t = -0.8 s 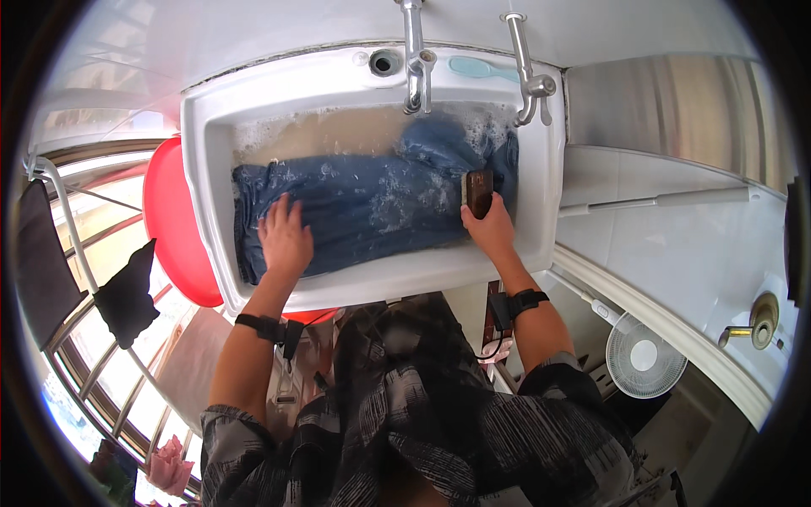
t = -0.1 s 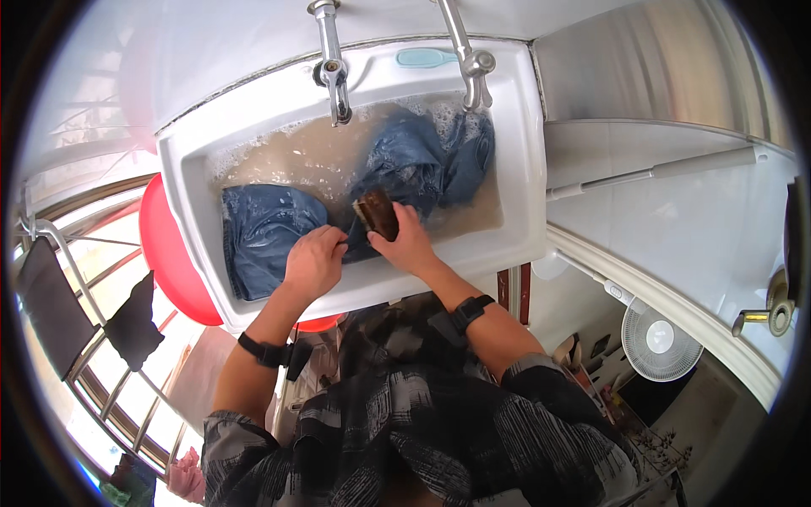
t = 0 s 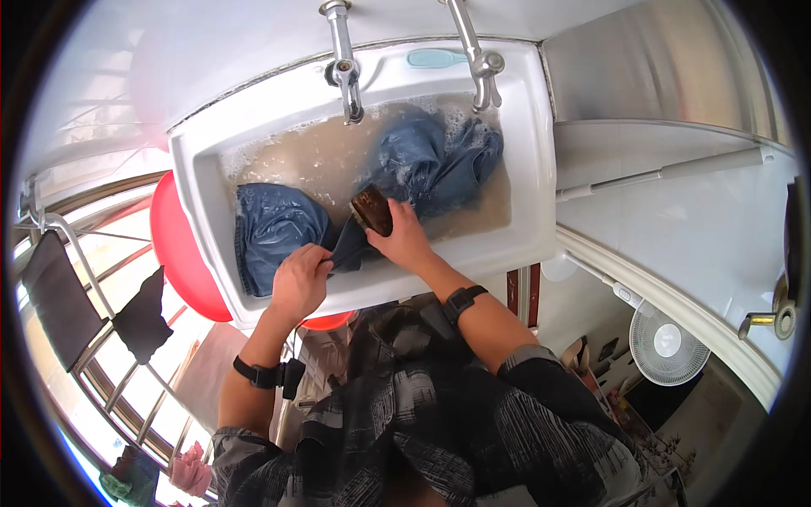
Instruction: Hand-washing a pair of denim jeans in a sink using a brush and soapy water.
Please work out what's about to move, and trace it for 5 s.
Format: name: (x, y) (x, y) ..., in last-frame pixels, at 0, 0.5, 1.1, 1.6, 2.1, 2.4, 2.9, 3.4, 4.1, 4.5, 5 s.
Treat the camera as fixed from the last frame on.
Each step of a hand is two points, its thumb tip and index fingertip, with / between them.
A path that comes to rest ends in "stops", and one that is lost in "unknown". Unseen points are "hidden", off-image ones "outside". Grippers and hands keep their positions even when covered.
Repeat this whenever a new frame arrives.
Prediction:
blue denim jeans: (361, 213) (346, 217) (361, 217) (358, 216) (358, 228) (359, 219) (354, 228) (347, 236) (351, 226) (350, 206) (352, 236)
brown wooden scrub brush: (373, 210) (404, 172) (428, 214) (403, 212) (351, 209) (379, 157) (363, 172) (349, 215) (359, 199) (319, 231) (451, 151)
left hand: (327, 263)/(327, 258) (275, 265)/(271, 256) (351, 210)/(348, 214) (331, 213)/(325, 216) (340, 219)/(336, 229) (343, 240)/(346, 251) (342, 267)/(344, 274) (340, 254)/(343, 262) (331, 233)/(333, 239) (327, 238)/(329, 238) (366, 275)/(364, 268)
right hand: (371, 231)/(392, 197) (394, 191)/(425, 166) (436, 233)/(445, 201) (416, 231)/(420, 194) (360, 226)/(371, 190) (382, 172)/(397, 138) (374, 187)/(373, 150) (360, 234)/(365, 195) (370, 215)/(378, 177) (336, 240)/(346, 199) (448, 168)/(466, 135)

